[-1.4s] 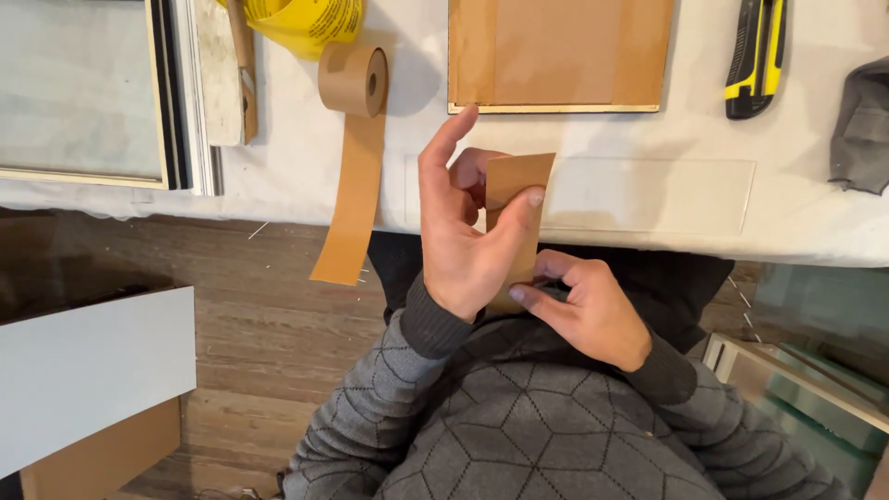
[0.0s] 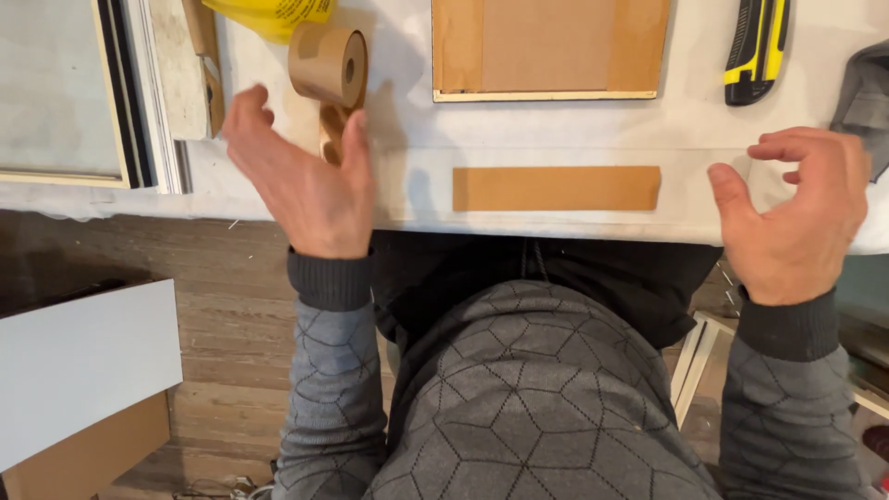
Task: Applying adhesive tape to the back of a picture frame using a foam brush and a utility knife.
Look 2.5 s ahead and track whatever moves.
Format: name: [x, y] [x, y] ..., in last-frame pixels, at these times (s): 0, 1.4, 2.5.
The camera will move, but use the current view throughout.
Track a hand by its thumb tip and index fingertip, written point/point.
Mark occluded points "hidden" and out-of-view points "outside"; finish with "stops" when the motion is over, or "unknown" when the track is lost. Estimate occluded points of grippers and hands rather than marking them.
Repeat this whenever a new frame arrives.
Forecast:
roll of brown paper tape: [328, 64] [245, 68] [245, 68]
left hand: [359, 110]/[267, 91] [293, 154]/[189, 117] [434, 147]/[410, 89]
right hand: [724, 185]/[760, 177] [682, 216]/[725, 130] [679, 121]/[700, 87]

